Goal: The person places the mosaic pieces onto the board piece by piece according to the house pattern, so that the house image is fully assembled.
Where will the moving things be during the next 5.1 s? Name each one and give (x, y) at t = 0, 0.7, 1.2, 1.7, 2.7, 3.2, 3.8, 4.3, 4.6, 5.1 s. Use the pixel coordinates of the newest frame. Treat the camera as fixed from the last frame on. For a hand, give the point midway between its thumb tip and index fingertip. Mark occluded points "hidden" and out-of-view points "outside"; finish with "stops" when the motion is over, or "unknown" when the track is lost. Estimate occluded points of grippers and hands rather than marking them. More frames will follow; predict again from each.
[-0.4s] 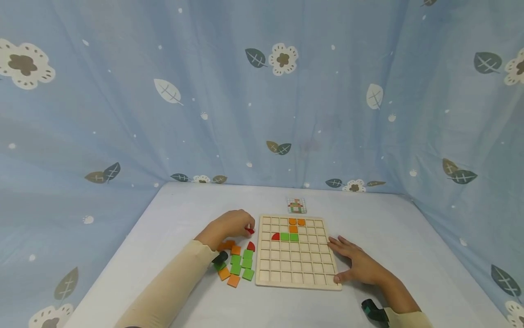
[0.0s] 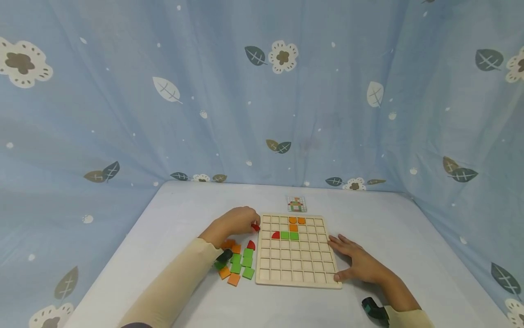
red quarter-circle mosaic piece: (256, 228) (289, 229) (303, 233) stops
red quarter-circle mosaic piece: hidden (204, 244) (204, 244) (204, 244) (204, 244) hidden hidden (205, 242) (213, 235) (237, 230)
left hand: (254, 233) (290, 236) (304, 240) (304, 242) (295, 241) (254, 241) (211, 250) (205, 248) (213, 243) (237, 236)

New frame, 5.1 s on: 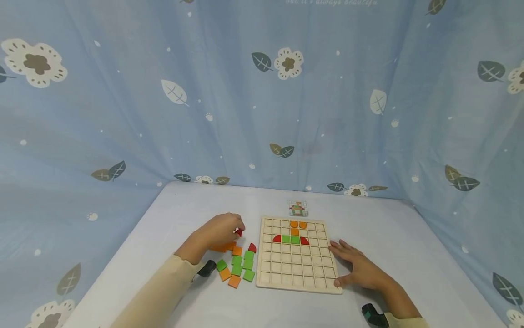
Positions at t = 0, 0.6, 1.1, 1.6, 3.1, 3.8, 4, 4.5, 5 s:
red quarter-circle mosaic piece: (238, 232) (260, 238) (268, 244) stops
orange square mosaic piece: (215, 249) (215, 249) (215, 249) (215, 249) (215, 246) (216, 240) (220, 237) (234, 231) (252, 231)
left hand: (239, 239) (260, 243) (268, 252) (267, 251) (213, 251) (215, 245) (218, 241) (233, 236) (252, 235)

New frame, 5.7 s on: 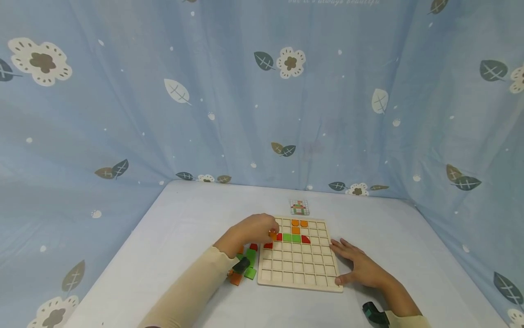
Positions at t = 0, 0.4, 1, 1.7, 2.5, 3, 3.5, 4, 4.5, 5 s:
orange square mosaic piece: (273, 234) (277, 239) (279, 243) stops
orange square mosaic piece: (223, 245) (223, 245) (223, 245) (223, 245) hidden hidden (223, 245) (224, 245) (229, 238) (245, 237)
left hand: (274, 240) (277, 244) (278, 248) (280, 249) (256, 242) (235, 244) (222, 250) (220, 249) (225, 242) (243, 243)

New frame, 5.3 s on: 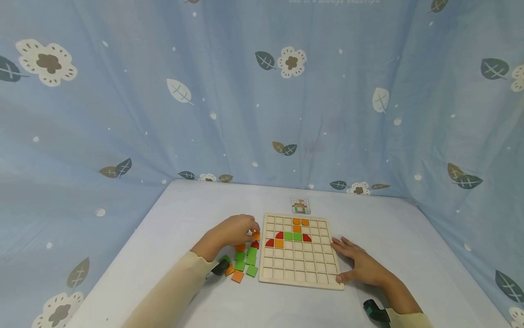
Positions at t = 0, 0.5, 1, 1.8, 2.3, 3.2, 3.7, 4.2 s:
orange square mosaic piece: (256, 236) (275, 240) (286, 242) stops
left hand: (255, 240) (275, 243) (285, 246) (289, 250) (286, 245) (254, 241) (235, 241) (234, 246)

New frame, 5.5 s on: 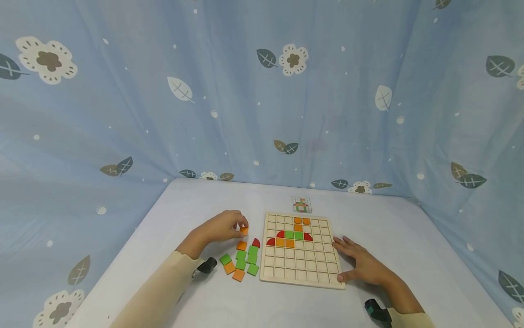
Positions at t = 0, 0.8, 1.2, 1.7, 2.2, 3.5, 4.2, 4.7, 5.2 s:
orange square mosaic piece: (244, 231) (268, 231) (281, 235) (291, 237) (297, 239) (300, 243) stops
left hand: (244, 236) (268, 237) (282, 240) (293, 243) (299, 243) (302, 252) (282, 238) (257, 242) (239, 251)

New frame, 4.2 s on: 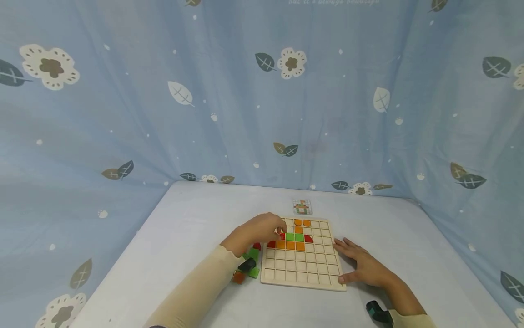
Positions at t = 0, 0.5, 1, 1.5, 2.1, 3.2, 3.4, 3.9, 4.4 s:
orange square mosaic piece: (242, 248) (242, 248) (242, 248) (243, 244) (255, 239) (285, 234) (292, 236) (303, 243) (309, 245)
left hand: (283, 240) (257, 245) (240, 253) (241, 249) (255, 243) (286, 241) (292, 244) (303, 248) (309, 249)

